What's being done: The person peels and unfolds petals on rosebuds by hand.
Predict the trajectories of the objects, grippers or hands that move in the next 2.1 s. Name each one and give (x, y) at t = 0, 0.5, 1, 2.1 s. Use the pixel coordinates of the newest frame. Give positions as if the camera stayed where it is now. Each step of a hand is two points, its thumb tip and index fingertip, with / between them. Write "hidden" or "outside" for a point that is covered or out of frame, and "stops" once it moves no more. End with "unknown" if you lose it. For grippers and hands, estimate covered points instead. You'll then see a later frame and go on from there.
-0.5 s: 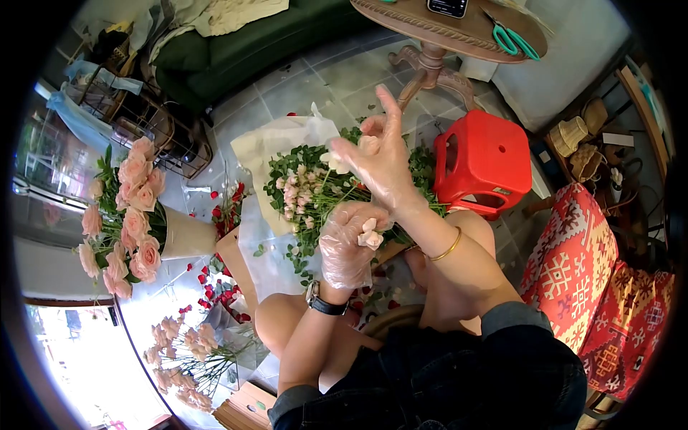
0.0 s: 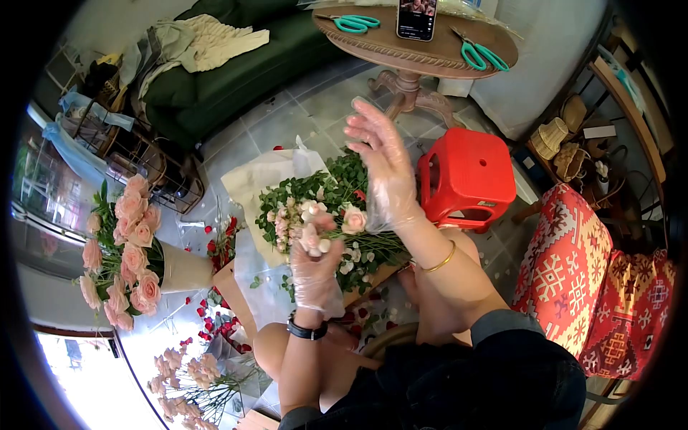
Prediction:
pale pink spray rose stem: (319, 239) (298, 231) (307, 232) (301, 229)
left hand: (343, 243)/(328, 218) (302, 233)/(294, 210) (307, 236)/(312, 222) (307, 237)/(300, 234)
right hand: (364, 147)/(362, 107) (352, 173)/(341, 184) (325, 212)/(315, 208) (318, 241)/(310, 228)

